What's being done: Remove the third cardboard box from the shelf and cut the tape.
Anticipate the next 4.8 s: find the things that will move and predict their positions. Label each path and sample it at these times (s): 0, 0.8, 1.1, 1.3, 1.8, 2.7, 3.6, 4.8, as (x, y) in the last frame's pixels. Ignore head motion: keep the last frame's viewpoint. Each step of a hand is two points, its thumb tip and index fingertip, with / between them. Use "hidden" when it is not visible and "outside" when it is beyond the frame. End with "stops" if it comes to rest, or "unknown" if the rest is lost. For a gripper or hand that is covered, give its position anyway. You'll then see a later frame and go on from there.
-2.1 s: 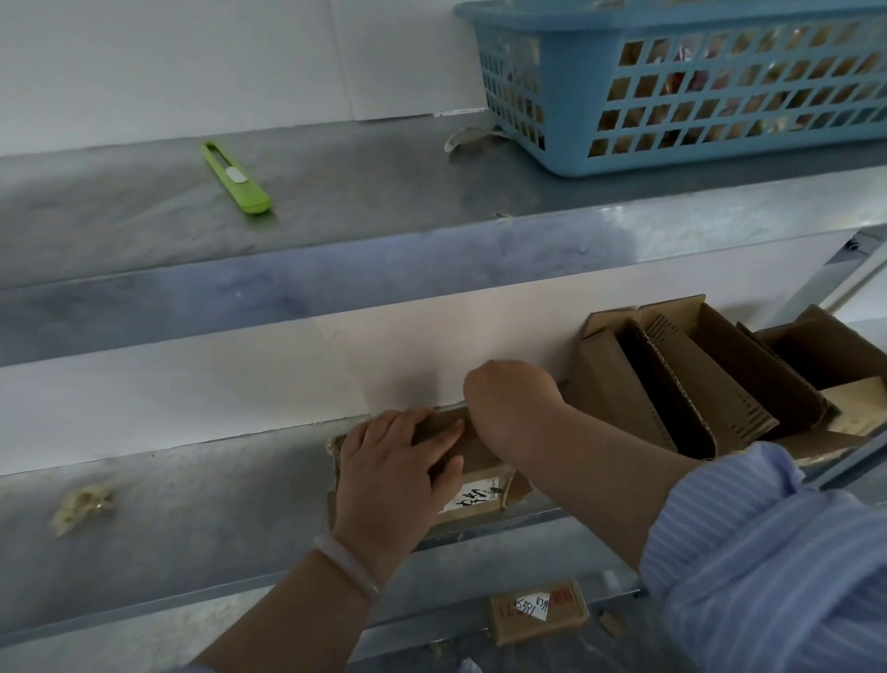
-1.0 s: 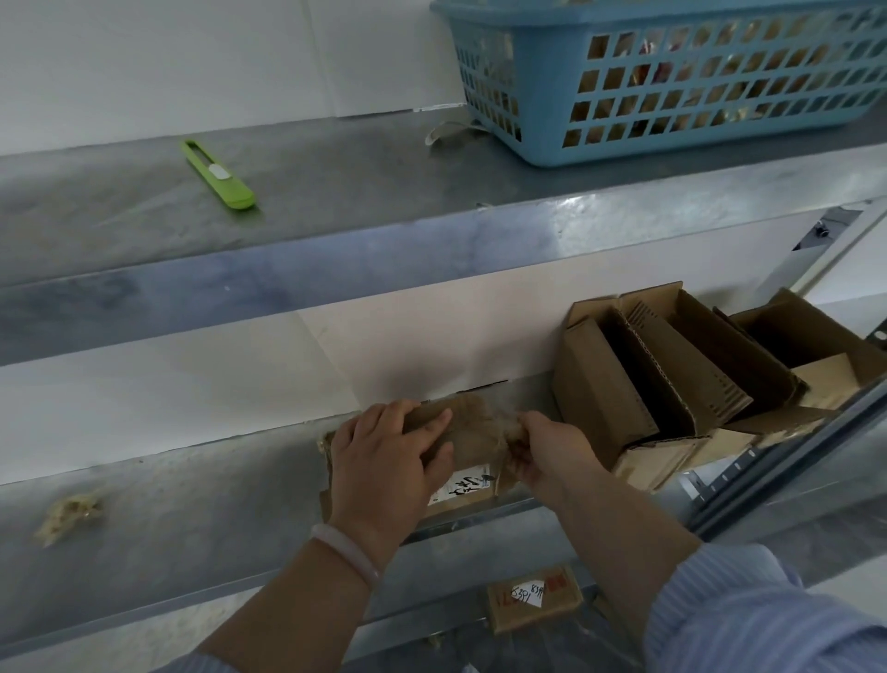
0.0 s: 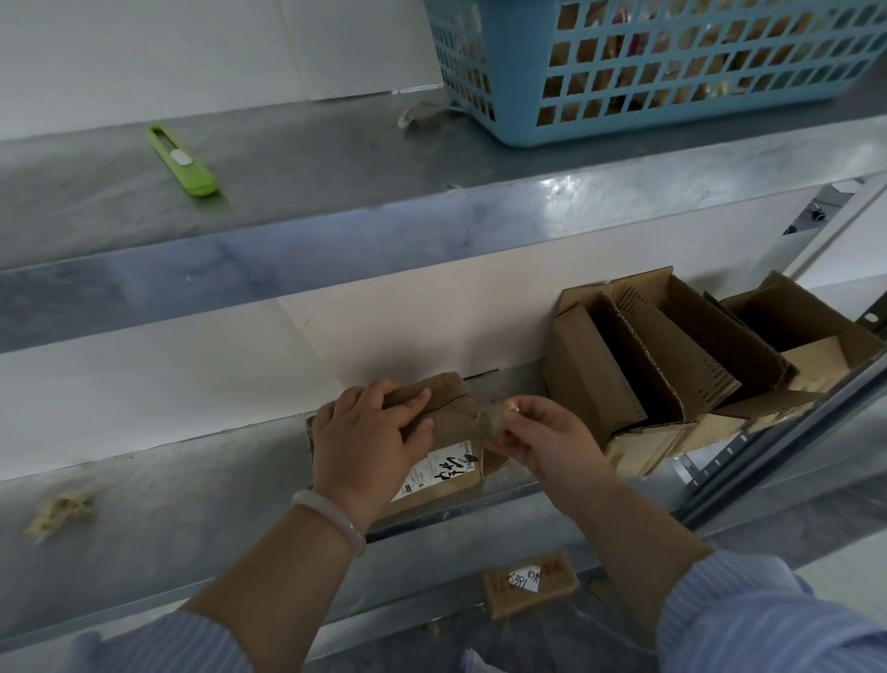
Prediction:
small cardboard box with scribbled white label: (412, 448) (413, 448) (413, 448) (413, 449) (413, 450) (410, 452) (384, 457) (387, 446)
left hand: (429, 418)/(426, 395) (430, 418)/(428, 396) (429, 418)/(426, 396) (429, 420)/(426, 395) (429, 421)/(427, 399) (421, 410)/(420, 379) (303, 437)/(303, 427) (368, 438)/(322, 392)
right hand: (500, 420)/(494, 417) (494, 411)/(491, 421) (495, 408)/(497, 407) (479, 425)/(491, 411) (493, 436)/(489, 441) (506, 393)/(521, 368) (445, 431)/(442, 390) (403, 437)/(435, 383)

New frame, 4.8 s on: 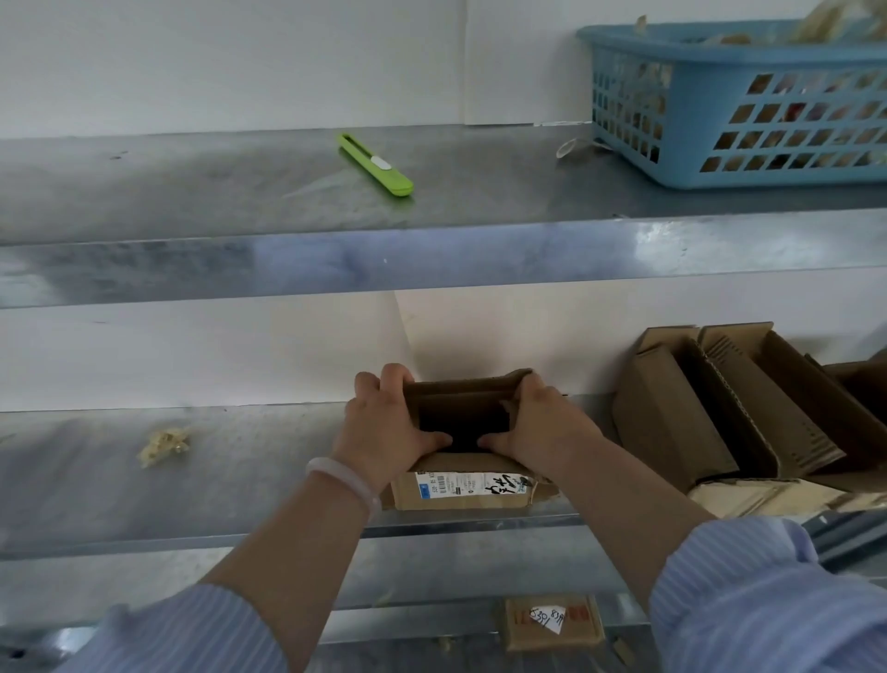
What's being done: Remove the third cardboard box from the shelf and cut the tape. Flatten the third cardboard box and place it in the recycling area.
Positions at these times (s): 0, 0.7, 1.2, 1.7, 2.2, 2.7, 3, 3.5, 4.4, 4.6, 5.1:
small cardboard box with scribbled white label: (464, 444) (484, 481) (491, 514) (474, 502) (467, 480) (474, 506) (468, 531) (229, 542) outside outside outside
left hand: (448, 433)/(414, 382) (392, 560)/(447, 512) (466, 540)/(454, 477) (458, 510)/(426, 481) (468, 494)/(440, 437) (407, 502)/(377, 483) (393, 526)/(377, 525) (144, 548)/(124, 570) outside outside outside
right hand: (480, 439)/(515, 395) (554, 436)/(538, 455) (551, 513)/(572, 473) (518, 500)/(532, 444) (479, 484)/(491, 430) (542, 489)/(557, 475) (540, 516)/(553, 511) (336, 478)/(348, 481) outside outside outside

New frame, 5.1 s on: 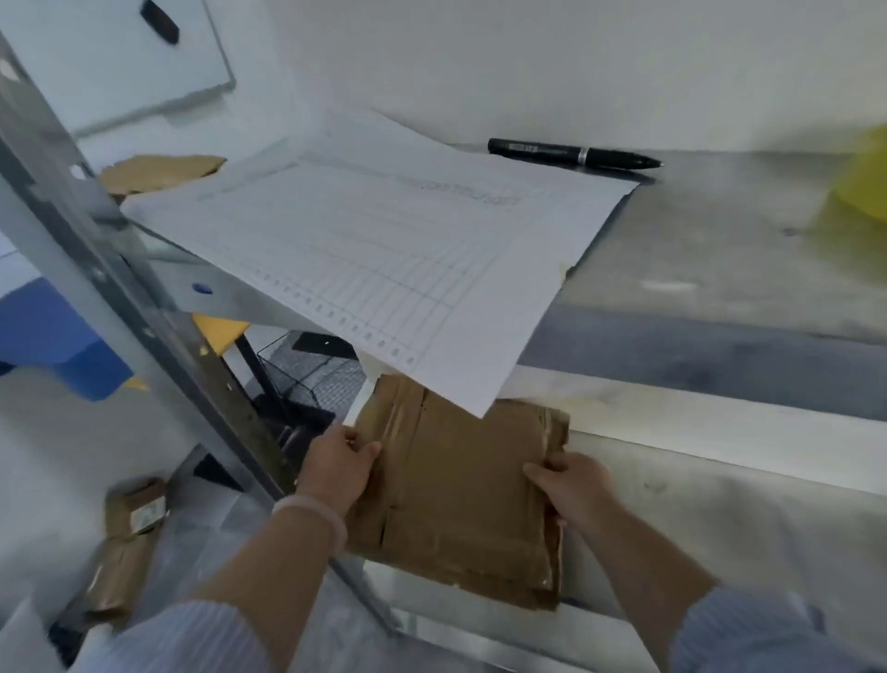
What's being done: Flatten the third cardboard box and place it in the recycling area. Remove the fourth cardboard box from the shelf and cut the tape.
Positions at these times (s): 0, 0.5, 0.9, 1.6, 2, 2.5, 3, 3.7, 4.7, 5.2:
small cardboard box with scribbled white label: (457, 486) (451, 480) (463, 454) hidden hidden hidden hidden hidden hidden hidden
left hand: (375, 440)/(357, 433) (427, 419)/(420, 396) (728, 536)/(729, 482) unknown
right hand: (526, 460)/(532, 465) (559, 467)/(585, 445) (866, 601)/outside unknown

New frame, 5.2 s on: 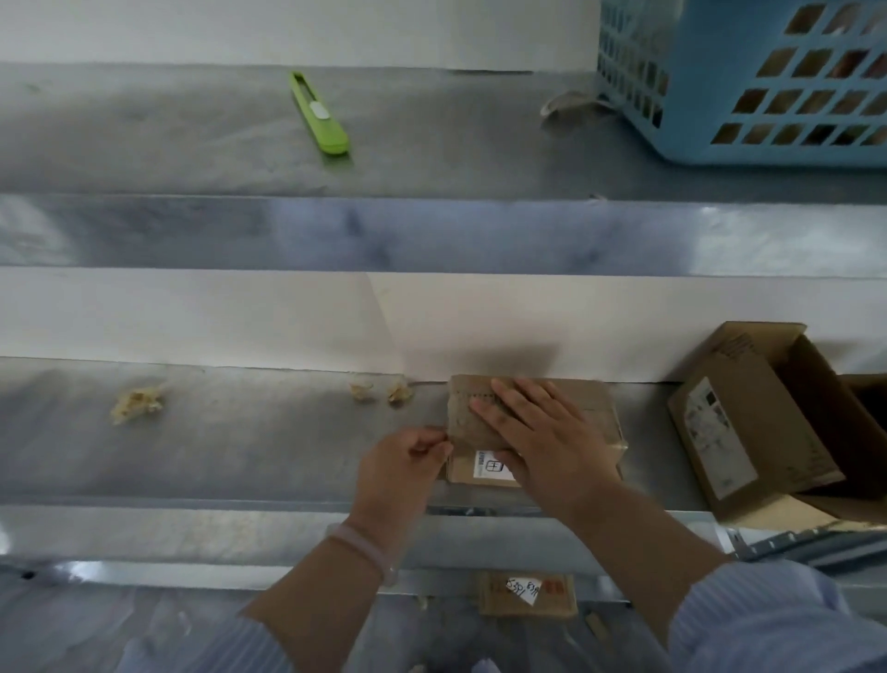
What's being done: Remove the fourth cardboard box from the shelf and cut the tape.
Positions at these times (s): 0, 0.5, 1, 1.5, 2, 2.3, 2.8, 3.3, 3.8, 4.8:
left hand: (450, 443)/(453, 439) (442, 442)/(440, 448) (460, 422)/(460, 417) (440, 376)/(439, 385) (447, 418)/(446, 401) (432, 391)/(431, 395) (452, 389)/(450, 381) (436, 378)/(439, 381) (439, 386)/(444, 383) (435, 386)/(443, 392)
right hand: (499, 446)/(484, 398) (496, 446)/(483, 393) (496, 449)/(491, 392) (494, 450)/(488, 396) (482, 444)/(485, 397) (477, 447)/(481, 403) (477, 452)/(478, 407) (476, 450)/(479, 407) (477, 453)/(479, 408) (475, 459)/(477, 413)

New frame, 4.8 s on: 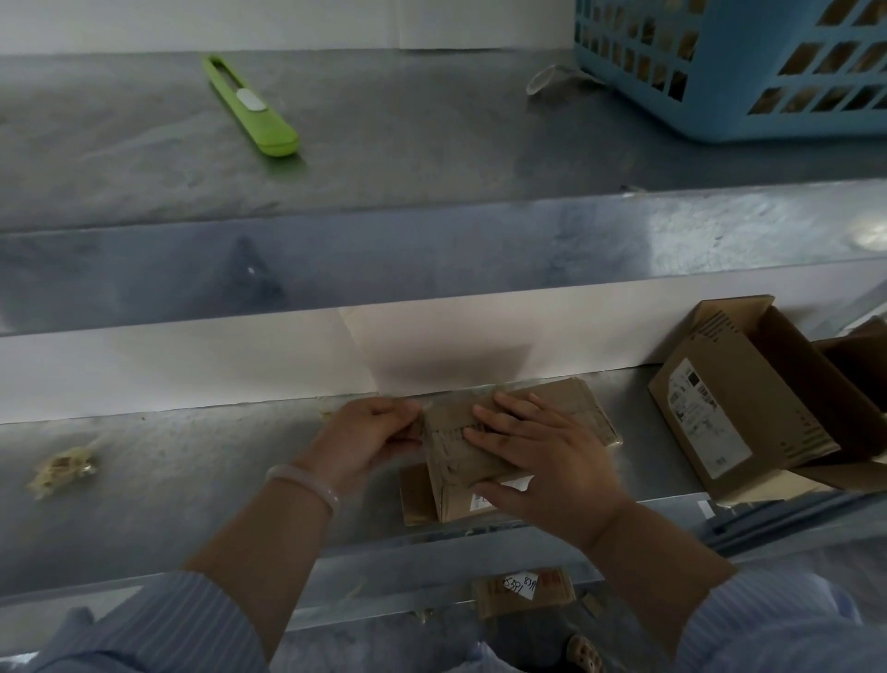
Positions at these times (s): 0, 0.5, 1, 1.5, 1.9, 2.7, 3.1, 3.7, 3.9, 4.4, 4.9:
small cardboard box with purple-marked shipping label: (510, 450) (509, 454) (507, 451) (477, 432) (501, 430) (516, 432) (520, 433) (518, 434) (517, 433) (522, 440) (520, 445)
left hand: (417, 405)/(427, 410) (422, 429)/(430, 428) (398, 410)/(384, 408) (443, 393)/(416, 353) (481, 418)/(509, 401) (531, 412)/(524, 383) (531, 413)/(524, 383) (533, 416)/(525, 384) (533, 416)/(525, 385) (531, 424)/(524, 392) (529, 430)/(527, 399)
right hand: (473, 482)/(467, 429) (475, 492)/(468, 437) (472, 489)/(466, 433) (490, 447)/(491, 408) (563, 442)/(575, 403) (612, 460)/(610, 470) (596, 444)/(591, 443) (601, 444)/(597, 453) (596, 457)/(593, 467) (609, 415)/(613, 421) (599, 401)/(606, 405)

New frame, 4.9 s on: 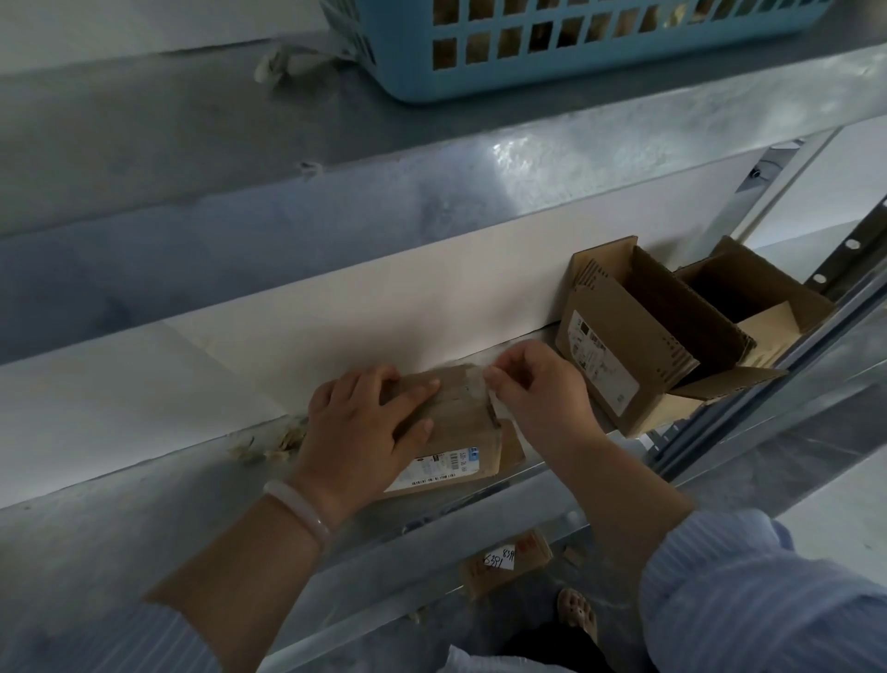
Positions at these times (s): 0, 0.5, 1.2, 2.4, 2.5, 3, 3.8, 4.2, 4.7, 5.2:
small cardboard box with purple-marked shipping label: (423, 433) (421, 438) (419, 449) (418, 450) (417, 451) (417, 449) (416, 451) (418, 450) (419, 456) (429, 449)
left hand: (425, 417)/(424, 385) (420, 425)/(424, 388) (413, 439)/(425, 401) stops
right hand: (489, 372)/(496, 374) (496, 383)/(479, 384) (488, 414)/(478, 401) (466, 389)/(454, 396) (469, 391)/(460, 393) (457, 389)/(465, 393) (472, 386)/(492, 402) (482, 394)/(482, 409) (482, 413)/(460, 408) (483, 393)/(477, 400)

